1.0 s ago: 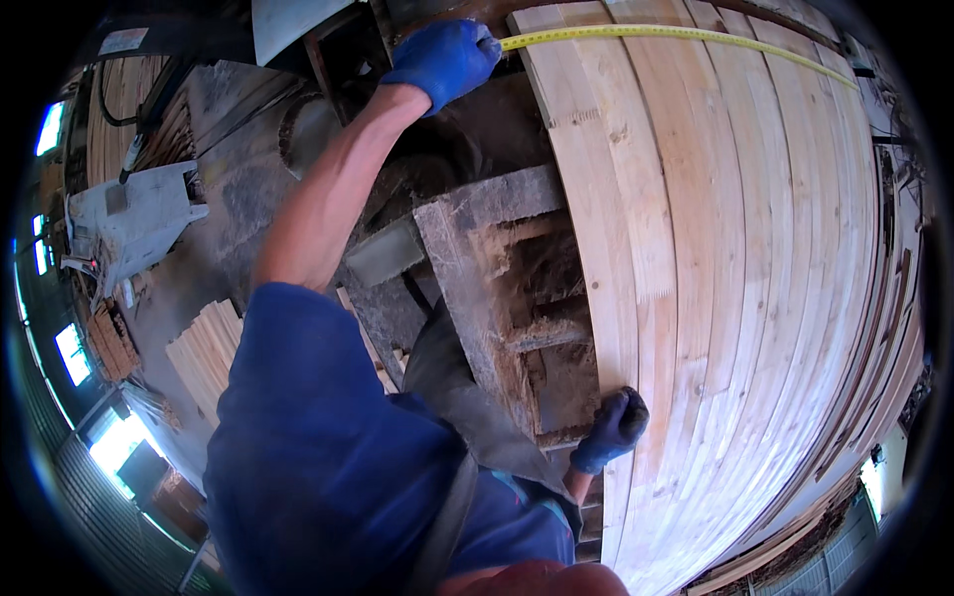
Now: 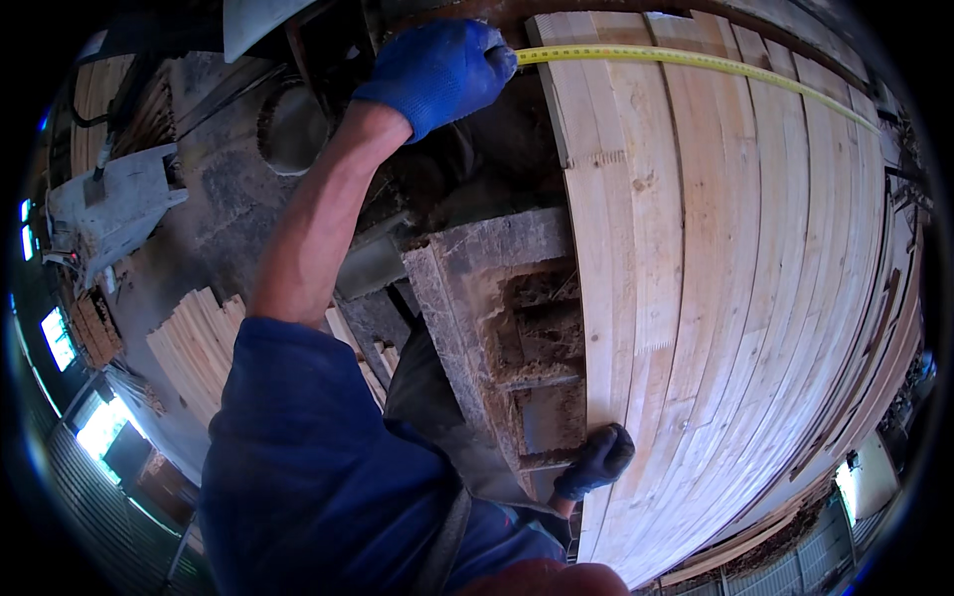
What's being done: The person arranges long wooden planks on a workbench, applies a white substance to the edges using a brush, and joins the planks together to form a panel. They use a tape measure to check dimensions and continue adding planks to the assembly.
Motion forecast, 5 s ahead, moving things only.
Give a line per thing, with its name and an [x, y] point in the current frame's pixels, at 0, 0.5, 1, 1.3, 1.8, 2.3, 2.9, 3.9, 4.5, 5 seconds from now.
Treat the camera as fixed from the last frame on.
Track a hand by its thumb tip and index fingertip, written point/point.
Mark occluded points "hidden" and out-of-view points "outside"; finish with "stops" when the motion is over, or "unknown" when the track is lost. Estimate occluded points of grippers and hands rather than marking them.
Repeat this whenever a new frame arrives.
orange tape measure with yellow blade: [502, 60] [492, 58] [694, 196] [490, 342] hidden hidden hidden hidden hidden hidden
left hand: [510, 57]/[486, 54] [503, 55]/[485, 60] [747, 259]/[735, 257] [512, 416]/[517, 406] unknown
right hand: [615, 432]/[613, 429] [606, 426]/[603, 425] [619, 423]/[619, 418] [615, 415]/[617, 403] [572, 453]/[588, 447] [577, 451]/[585, 456] [450, 267]/[482, 222] [434, 92]/[474, 65] [595, 396]/[616, 402] [610, 357]/[620, 356]

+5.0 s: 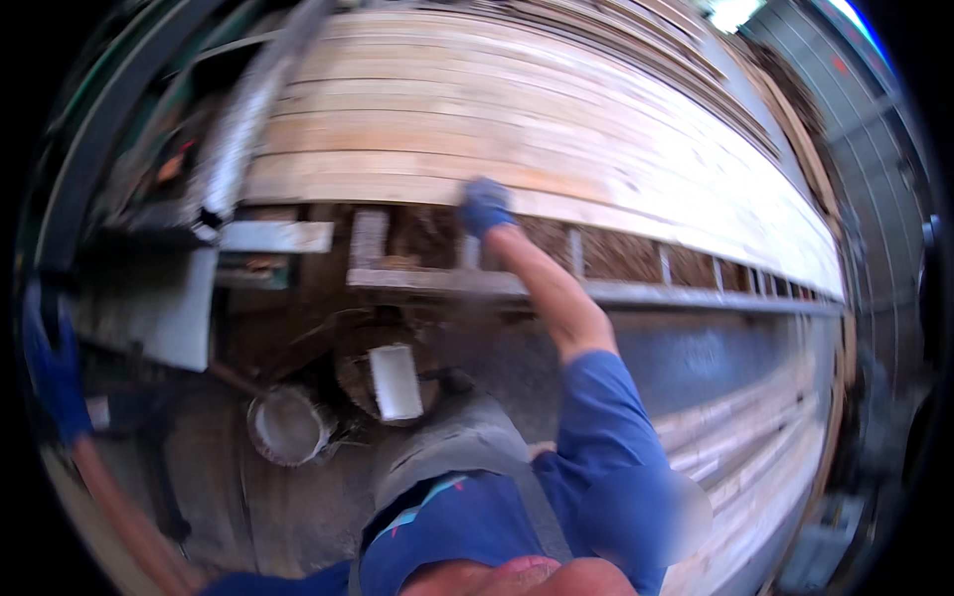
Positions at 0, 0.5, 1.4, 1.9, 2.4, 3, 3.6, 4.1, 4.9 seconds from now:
left hand: [59, 303]/[41, 277] [344, 466]/[352, 464] [404, 528]/[410, 523] [416, 577]/[425, 580] outside outside outside unknown
right hand: [469, 204]/[472, 198] [520, 233]/[524, 226] [502, 208]/[510, 201] [342, 416]/[341, 411] [216, 580]/[213, 575] [183, 595]/[182, 589] unknown

